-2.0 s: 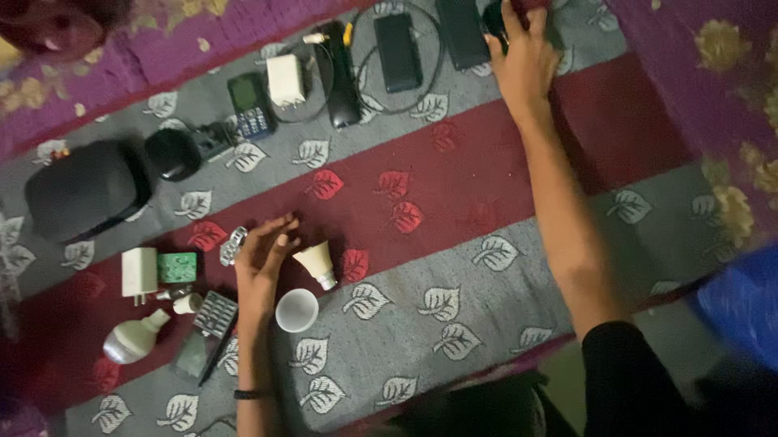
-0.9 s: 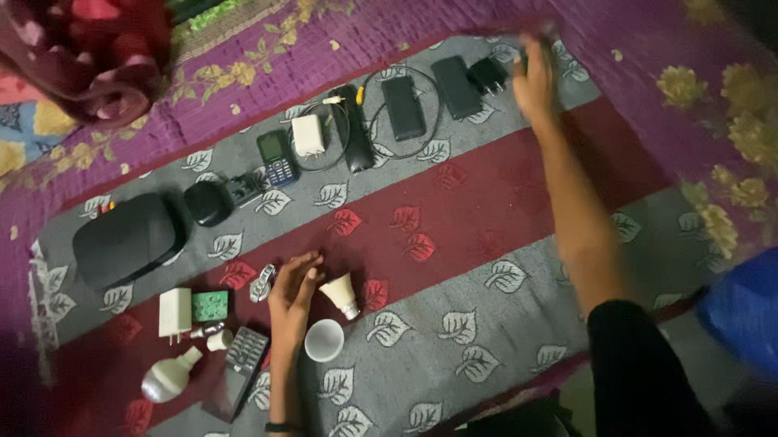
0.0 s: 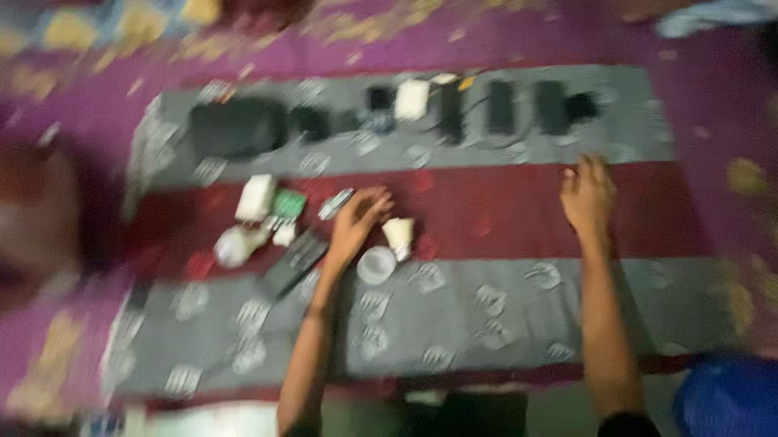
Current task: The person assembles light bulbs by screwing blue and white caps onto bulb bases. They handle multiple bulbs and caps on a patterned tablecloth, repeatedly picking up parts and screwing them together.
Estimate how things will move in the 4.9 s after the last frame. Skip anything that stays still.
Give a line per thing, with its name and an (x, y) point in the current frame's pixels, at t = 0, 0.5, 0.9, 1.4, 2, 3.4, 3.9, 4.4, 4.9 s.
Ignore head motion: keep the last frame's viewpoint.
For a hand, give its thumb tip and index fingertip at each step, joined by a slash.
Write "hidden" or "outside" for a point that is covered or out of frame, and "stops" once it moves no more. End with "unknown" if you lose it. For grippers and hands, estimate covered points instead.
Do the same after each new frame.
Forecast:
white light bulb: (237, 244) (237, 252) (213, 252) (224, 249) (235, 249) (258, 245) (225, 242) stops
small white bulb base: (284, 233) (284, 233) (284, 233) (284, 233) (284, 233) (284, 233) (284, 233) (279, 230) (276, 214)
left hand: (380, 206)/(384, 193) (248, 253)/(223, 241) (197, 261)/(200, 247) (218, 258)/(212, 249) (250, 258)/(207, 249) (260, 259)/(234, 248) (223, 263)/(207, 256) (286, 238)/(273, 228) (278, 227)/(267, 220)
right hand: (569, 172)/(579, 157) (560, 206)/(554, 197) (571, 207)/(570, 200) (575, 222)/(575, 208) (573, 223)/(576, 211) (567, 225)/(564, 219) (568, 219)/(564, 212) stops

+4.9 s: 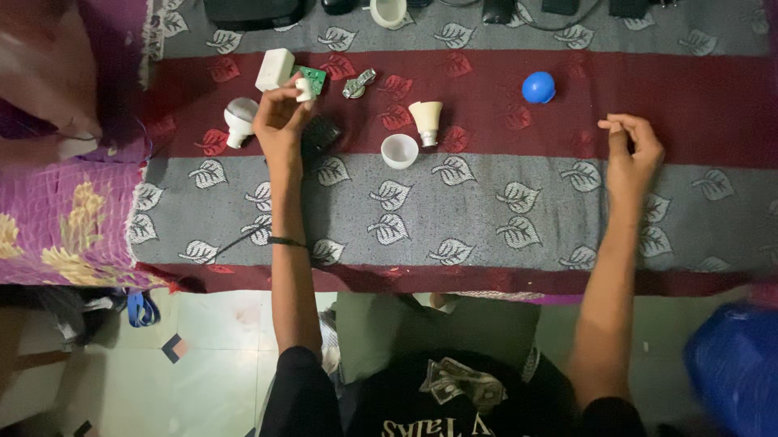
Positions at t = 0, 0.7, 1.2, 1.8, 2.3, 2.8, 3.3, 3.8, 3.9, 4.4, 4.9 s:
small white bulb base: (304, 89) (301, 101) (266, 107) (305, 111) (224, 133) (231, 130) (261, 135) (365, 118) (421, 110) (497, 108) (494, 113)
blue bulb cap: (539, 87) (539, 87) (539, 87) (539, 87) (539, 87) (539, 87) (539, 87) (527, 84) (534, 71) (539, 51) (545, 60)
left hand: (307, 99)/(296, 88) (303, 115)/(290, 97) (276, 112)/(255, 92) (309, 113)/(293, 102) (234, 133)/(216, 131) (239, 128)/(232, 122) (276, 132)/(252, 125) (369, 120)/(363, 102) (424, 109)/(426, 93) (503, 107)/(497, 87) (508, 113)/(502, 91)
right hand: (615, 124)/(612, 118) (618, 117)/(614, 113) (613, 121)/(610, 115) (612, 123)/(607, 117) (608, 126)/(603, 118) (609, 128)/(606, 124) (609, 127)/(607, 119) (513, 99)/(524, 70) (522, 81)/(540, 62) (525, 94)/(537, 66) (516, 111)/(531, 79)

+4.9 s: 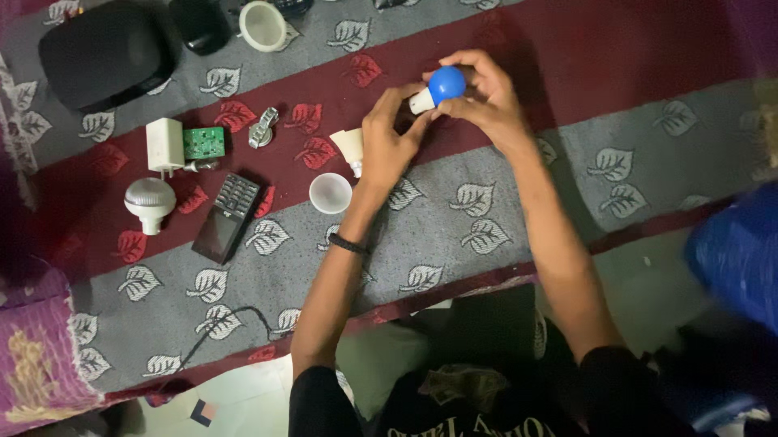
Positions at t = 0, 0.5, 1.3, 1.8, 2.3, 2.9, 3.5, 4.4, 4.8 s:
small white bulb base: (421, 101) (420, 108) (422, 120) (436, 132) (435, 124) (287, 111) (239, 144) (230, 138) (230, 138)
blue bulb cap: (447, 84) (447, 96) (448, 109) (455, 116) (449, 120) (309, 88) (240, 119) (230, 114) (230, 114)
silver wristwatch: (263, 127) (263, 127) (263, 127) (263, 127) (263, 127) (263, 127) (263, 127) (280, 128) (308, 124)
left hand: (433, 112)/(418, 90) (435, 115)/(419, 98) (428, 131)/(414, 118) (438, 140)/(436, 119) (430, 139)/(437, 124) (305, 104)/(285, 89) (242, 131)/(216, 119) (284, 130)/(267, 123) (287, 121)/(299, 112)
right hand: (441, 108)/(445, 63) (441, 117)/(450, 83) (436, 134)/(452, 93) (441, 108)/(459, 111) (442, 99)/(460, 117) (483, 72)/(442, 90) (462, 83)/(442, 90) (458, 97)/(443, 98) (457, 98)/(443, 100)

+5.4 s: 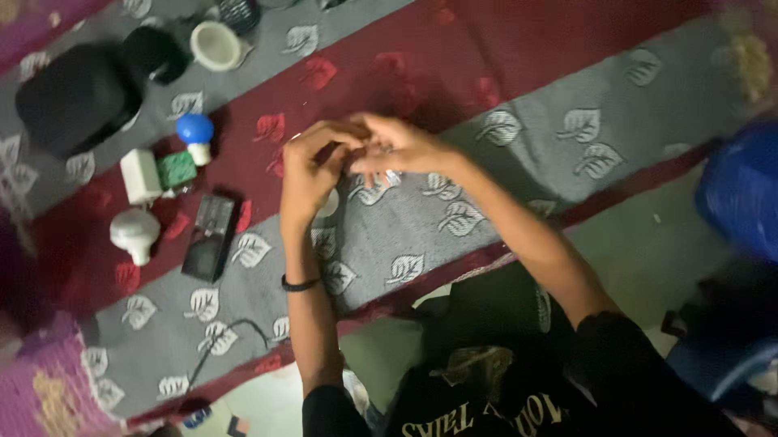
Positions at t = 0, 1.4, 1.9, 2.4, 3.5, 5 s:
green circuit board: (176, 169) (176, 169) (176, 169) (176, 169) hidden (414, 99)
left hand: (349, 147)/(356, 140) (290, 96)/(310, 83) (306, 103)/(313, 94) (290, 107)/(300, 92) (183, 161)/(167, 139) (411, 127)/(395, 77)

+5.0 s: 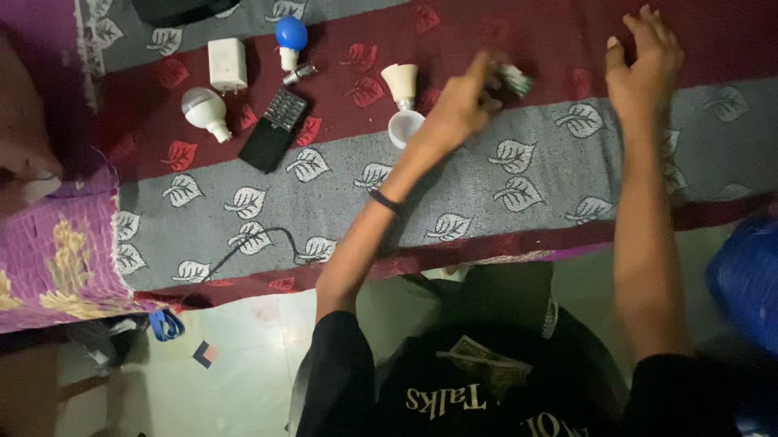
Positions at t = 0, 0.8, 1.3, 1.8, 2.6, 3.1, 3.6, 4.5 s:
green circuit board: (514, 79) (503, 97) (519, 109) (508, 138) (516, 136) hidden hidden hidden
left hand: (499, 107)/(504, 51) (508, 122)/(496, 70) (488, 128)/(527, 78) (475, 112)/(500, 85) (478, 103)/(492, 84) (484, 94)/(491, 78) (506, 100)/(513, 79) (300, 38)/(261, 32)
right hand: (615, 50)/(627, 21) (622, 55)/(633, 47) unknown

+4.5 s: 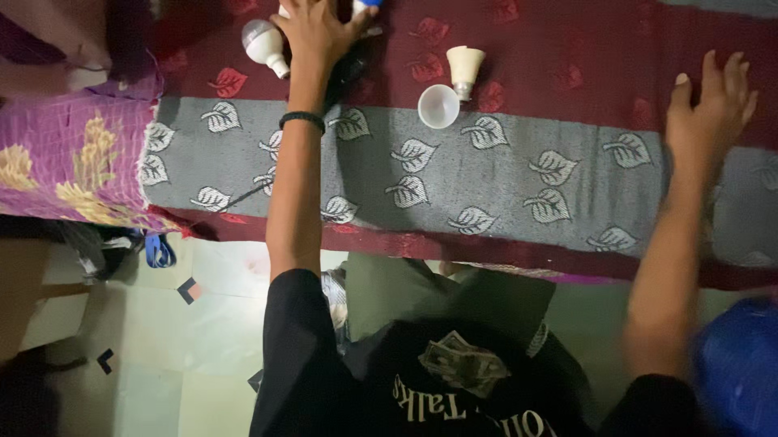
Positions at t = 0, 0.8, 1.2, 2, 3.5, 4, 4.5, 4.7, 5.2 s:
white plug charger: hidden (376, 45) outside outside stops
left hand: (366, 9)/outside (385, 50)/(381, 21) outside outside outside outside outside outside outside
right hand: (686, 83)/(715, 55) (687, 83)/(713, 54) (701, 88)/(714, 62) (711, 95)/(717, 72) (716, 83)/(708, 72) stops

